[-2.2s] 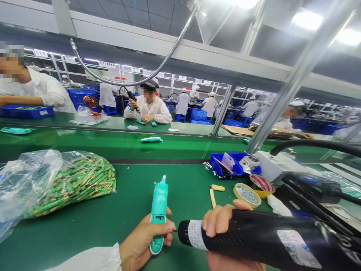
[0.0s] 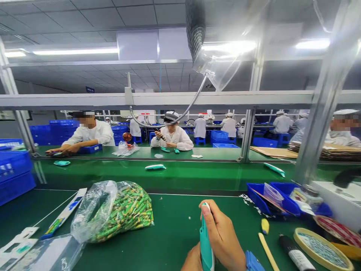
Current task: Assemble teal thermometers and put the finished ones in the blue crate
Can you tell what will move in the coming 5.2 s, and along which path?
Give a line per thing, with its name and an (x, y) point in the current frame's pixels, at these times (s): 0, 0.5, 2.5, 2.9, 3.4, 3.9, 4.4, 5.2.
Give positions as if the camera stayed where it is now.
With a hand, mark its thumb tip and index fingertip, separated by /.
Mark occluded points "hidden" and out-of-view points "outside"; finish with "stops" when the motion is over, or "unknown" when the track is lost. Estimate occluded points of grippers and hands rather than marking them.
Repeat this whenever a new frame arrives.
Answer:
teal thermometer body: (205, 241) (199, 223) (208, 254) (200, 259) (195, 258) (195, 258) (196, 259) (168, 241)
white thermometer front cover: (212, 252) hidden (212, 219) stops
left hand: outside/(222, 253) (224, 235)/(215, 227) (196, 226)/(204, 233) (187, 218)/(199, 234) (187, 220)/(199, 235) (188, 223)/(200, 238) (187, 224)/(201, 240) (176, 218)/(175, 221)
right hand: (203, 207)/(200, 217) (204, 189)/(194, 195) unknown

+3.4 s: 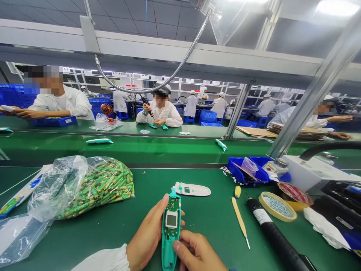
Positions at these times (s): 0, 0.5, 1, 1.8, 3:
teal thermometer body: (171, 228) (172, 228) (173, 228) (146, 214) (139, 219)
white thermometer front cover: (193, 190) (193, 190) (193, 190) (193, 190) (194, 246)
left hand: (167, 193)/(179, 205) (168, 196)/(179, 207) (168, 196)/(180, 208) (157, 191)/(156, 193) (192, 217)/(195, 211)
right hand: (169, 239)/(173, 252) (172, 242)/(178, 256) (173, 244)/(178, 259) (194, 194)/(195, 185) (194, 216)/(191, 221)

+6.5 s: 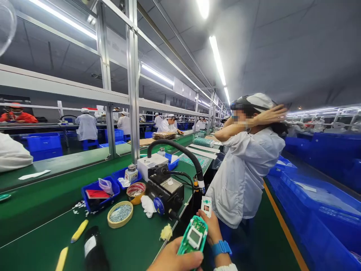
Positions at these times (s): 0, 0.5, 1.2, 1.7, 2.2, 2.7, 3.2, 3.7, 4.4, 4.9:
teal thermometer body: (192, 242) outside hidden hidden hidden outside hidden hidden hidden hidden
white thermometer front cover: (206, 211) (158, 243) outside outside hidden outside hidden hidden outside hidden

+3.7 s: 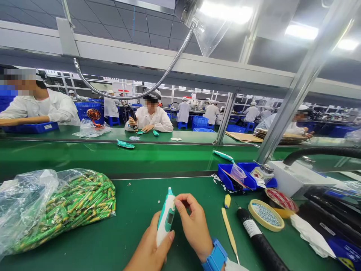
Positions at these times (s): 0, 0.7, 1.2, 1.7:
teal thermometer body: (165, 219) (167, 207) hidden hidden
white thermometer front cover: (168, 221) (170, 208) hidden hidden

